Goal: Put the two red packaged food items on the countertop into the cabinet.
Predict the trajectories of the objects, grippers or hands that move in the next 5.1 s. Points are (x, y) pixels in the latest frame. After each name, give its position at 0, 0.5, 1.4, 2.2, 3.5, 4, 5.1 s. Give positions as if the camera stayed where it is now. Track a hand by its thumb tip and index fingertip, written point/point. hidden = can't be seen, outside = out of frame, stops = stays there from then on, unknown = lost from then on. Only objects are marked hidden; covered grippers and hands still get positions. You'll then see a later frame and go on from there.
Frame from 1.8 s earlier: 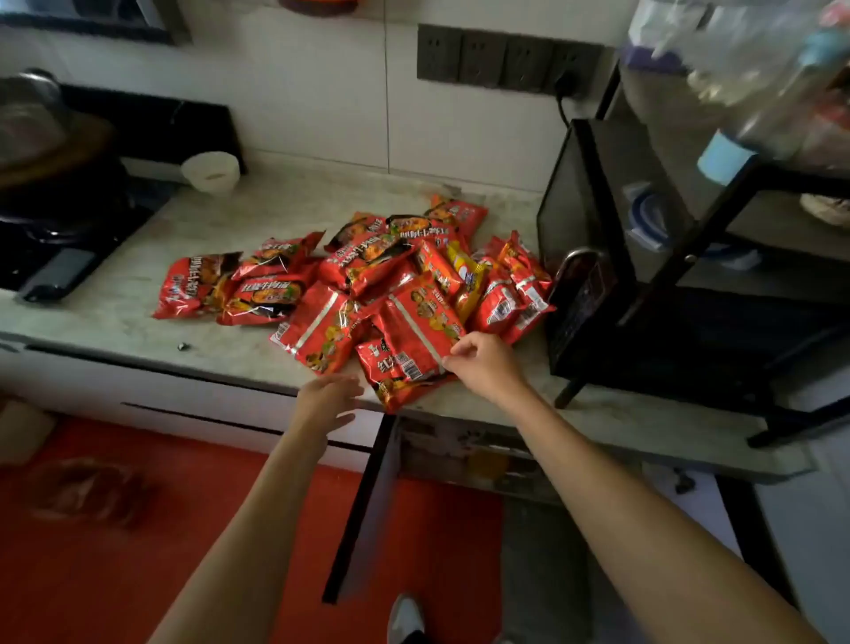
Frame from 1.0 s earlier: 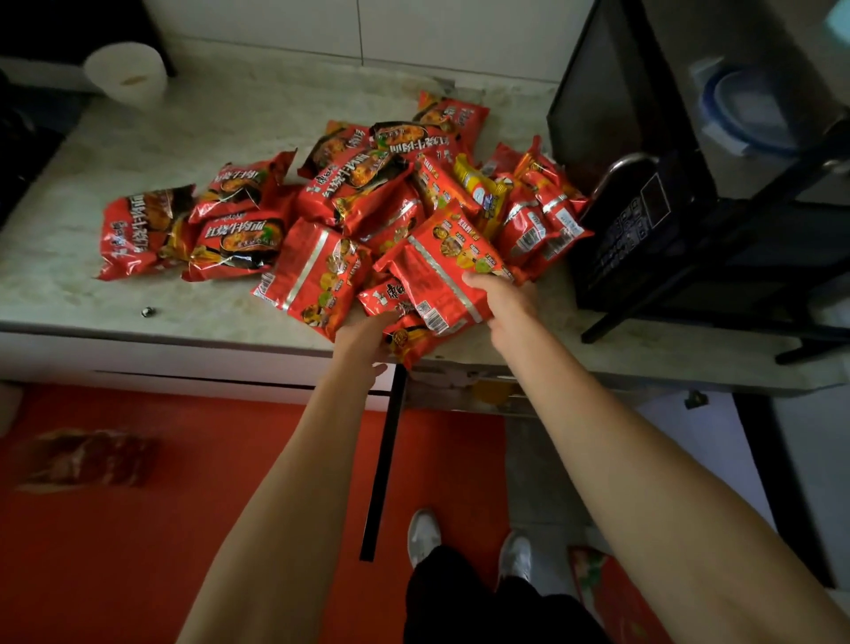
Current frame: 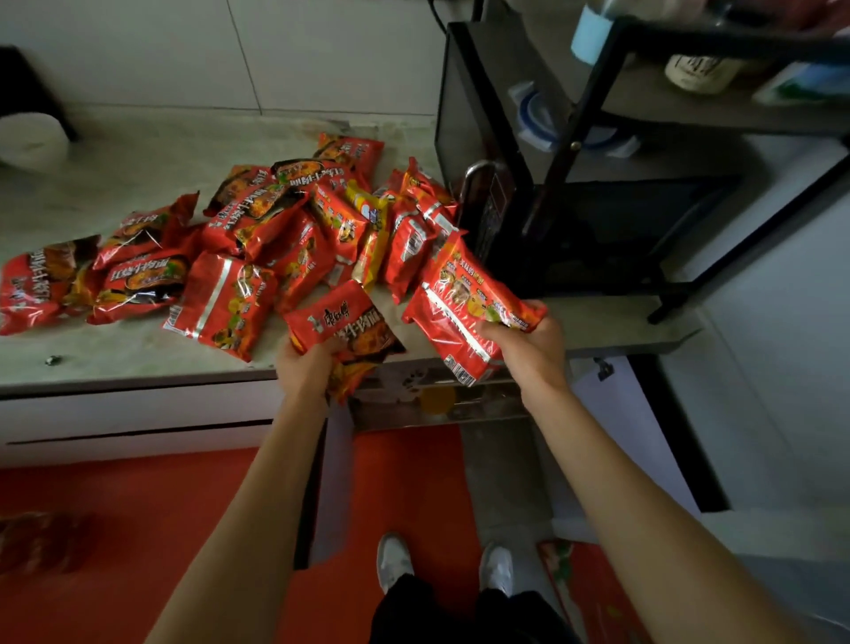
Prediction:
red instant noodle packet: (467, 308) (548, 428) (508, 470) (562, 421) (558, 357) (560, 343) (569, 318)
red instant noodle packet: (343, 332) (459, 433) (455, 472) (507, 424) (544, 363) (546, 336) (549, 299)
left hand: (345, 341)/(323, 329) (453, 433)/(442, 418) (448, 461)/(447, 453) (500, 425)/(496, 409) (553, 378)/(550, 354) (551, 357)/(548, 329) (561, 318)/(546, 292)
right hand: (474, 320)/(504, 307) (557, 433)/(572, 431) (520, 473)/(526, 461) (579, 425)/(580, 419) (548, 374)/(545, 368) (553, 353)/(548, 349) (558, 355)/(564, 333)

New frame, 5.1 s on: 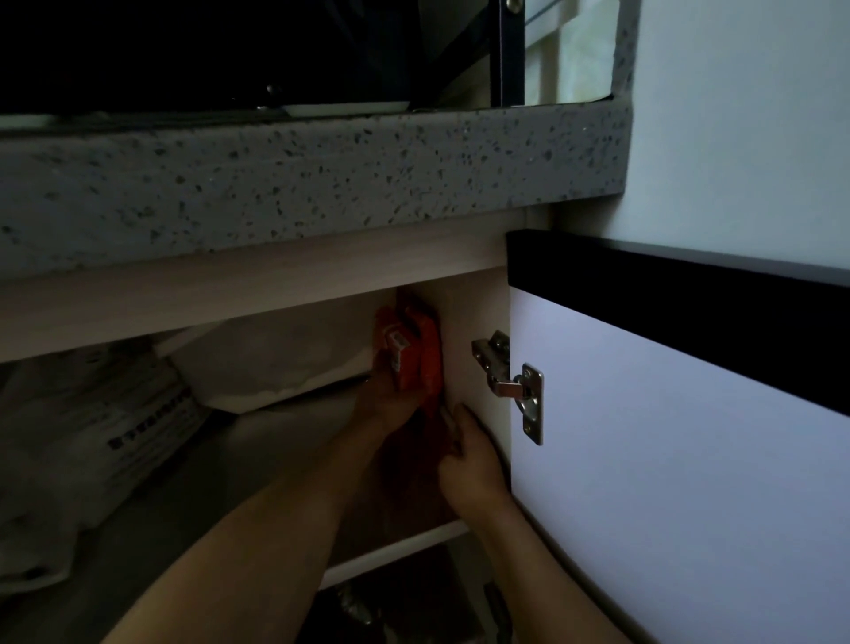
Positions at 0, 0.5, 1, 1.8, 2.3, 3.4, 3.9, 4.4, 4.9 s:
left hand: (433, 375)/(396, 346) (420, 369)/(389, 345) (366, 480)/(377, 472) unknown
right hand: (450, 452)/(443, 397) (443, 456)/(429, 415) (421, 538)/(401, 510) unknown

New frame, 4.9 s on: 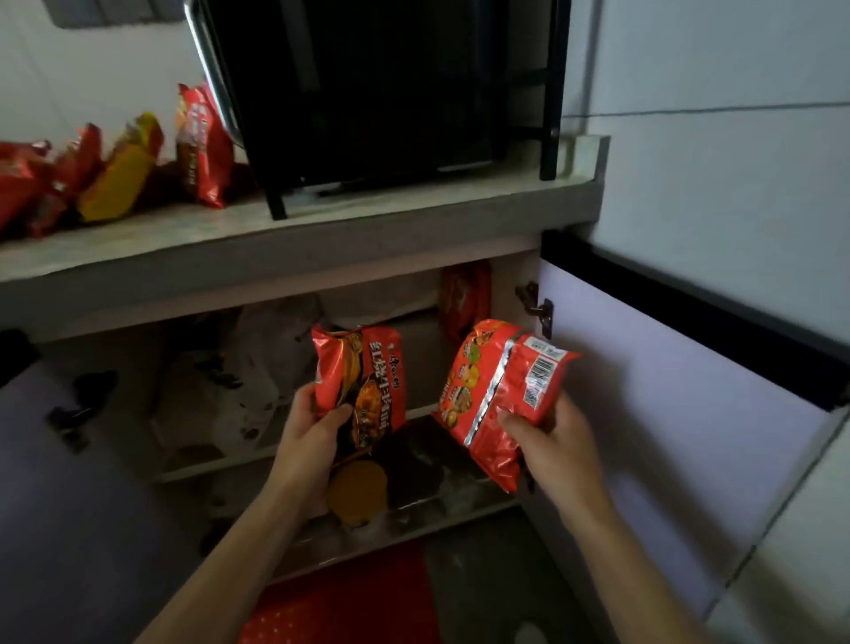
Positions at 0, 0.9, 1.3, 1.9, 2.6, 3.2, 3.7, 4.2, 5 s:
red instant noodle packet: (360, 381) (427, 302) (455, 300) (450, 300) (451, 303) stops
red instant noodle packet: (502, 396) (513, 354) (513, 353) (510, 350) (439, 335) (435, 307) stops
left hand: (345, 402)/(340, 381) (437, 328)/(410, 309) (457, 330)/(448, 312) (456, 317)/(433, 300) (455, 353)/(443, 334) (442, 326)/(429, 302) (434, 322)/(423, 315) (382, 379)/(389, 370) (104, 188)/(99, 171)
right hand: (492, 413)/(513, 381) (509, 361)/(529, 333) (509, 363)/(530, 335) (508, 362)/(527, 332) (478, 379)/(459, 336) (504, 372)/(489, 346) (497, 368)/(485, 348) (449, 388)/(445, 375) (218, 191)/(213, 182)

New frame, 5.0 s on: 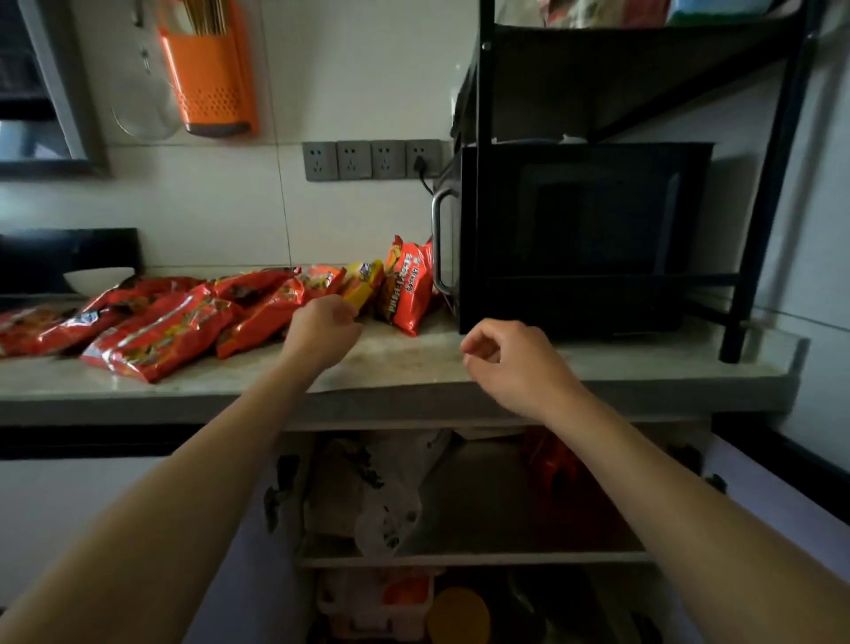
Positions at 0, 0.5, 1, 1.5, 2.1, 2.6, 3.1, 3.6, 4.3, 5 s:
yellow instant noodle packet: (360, 285) (360, 285) (354, 277) (354, 278) (385, 469) (504, 533) (532, 454) (552, 459) (550, 438) (575, 457)
red instant noodle packet: (409, 284) (409, 284) (410, 279) (409, 293) (596, 441) (627, 552) (640, 510) (643, 508) (639, 507) (562, 510)
left hand: (359, 326)/(354, 311) (363, 315)/(342, 289) (364, 293)/(334, 286) (360, 302)/(350, 296) (394, 500)/(384, 467) (504, 539)/(495, 521) (544, 481)/(535, 467) (553, 485)/(537, 450) (556, 458)/(528, 428) (538, 517)/(526, 499)
right hand: (463, 355)/(458, 346) (409, 337)/(414, 317) (386, 297)/(413, 295) (392, 314)/(425, 291) (583, 502)/(618, 438) (627, 586)/(647, 550) (636, 531)/(658, 516) (633, 522)/(656, 508) (631, 523)/(651, 505) (606, 517)/(607, 490)

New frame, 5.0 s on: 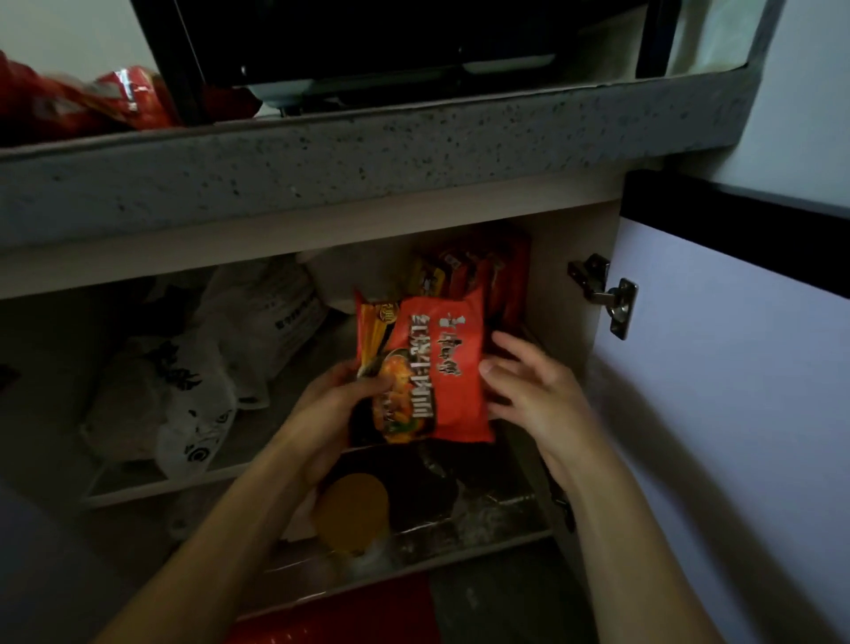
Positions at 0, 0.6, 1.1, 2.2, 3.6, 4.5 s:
red instant noodle packet: (422, 368) (392, 294) (380, 296) (402, 289) (396, 308) (396, 308)
left hand: (393, 384)/(388, 364) (409, 320)/(371, 307) (392, 326)/(366, 303) (439, 315)/(395, 294) (17, 401)/(20, 392) outside
right hand: (477, 365)/(486, 331) (503, 365)/(500, 346) (506, 370)/(506, 353) (515, 390)/(511, 369) (194, 405)/(191, 382) outside

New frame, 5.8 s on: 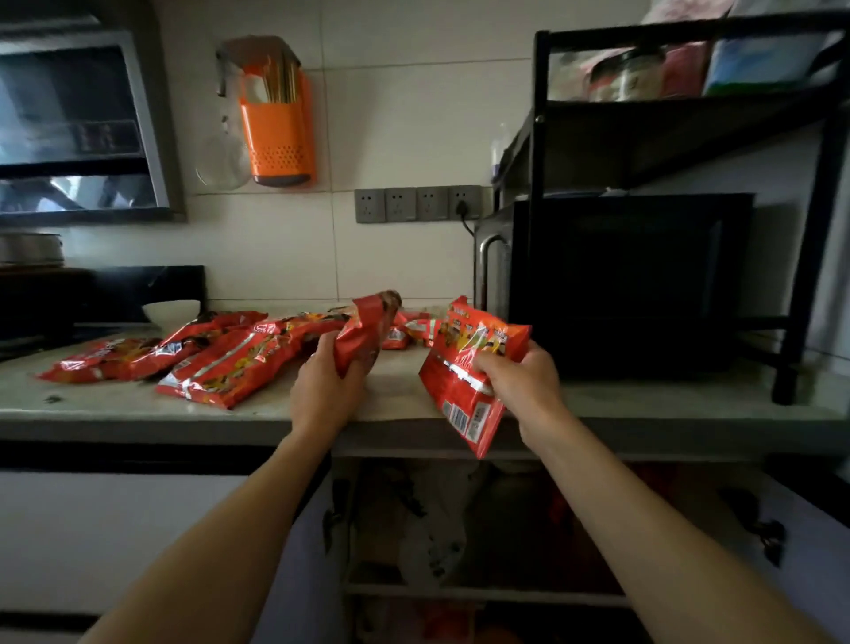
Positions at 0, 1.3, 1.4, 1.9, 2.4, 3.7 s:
red instant noodle packet: (365, 329) (525, 626) (532, 628) (526, 545) (543, 470) (591, 504)
red instant noodle packet: (470, 373) outside outside (655, 609) (688, 578) (631, 576)
left hand: (362, 353)/(348, 336) (548, 626)/(537, 613) (551, 630)/(542, 615) (528, 548)/(517, 531) (559, 479)/(544, 472) (622, 562)/(593, 531)
right hand: (466, 354)/(486, 344) outside outside (639, 588)/(648, 567) (667, 564)/(688, 551) (635, 543)/(610, 533)

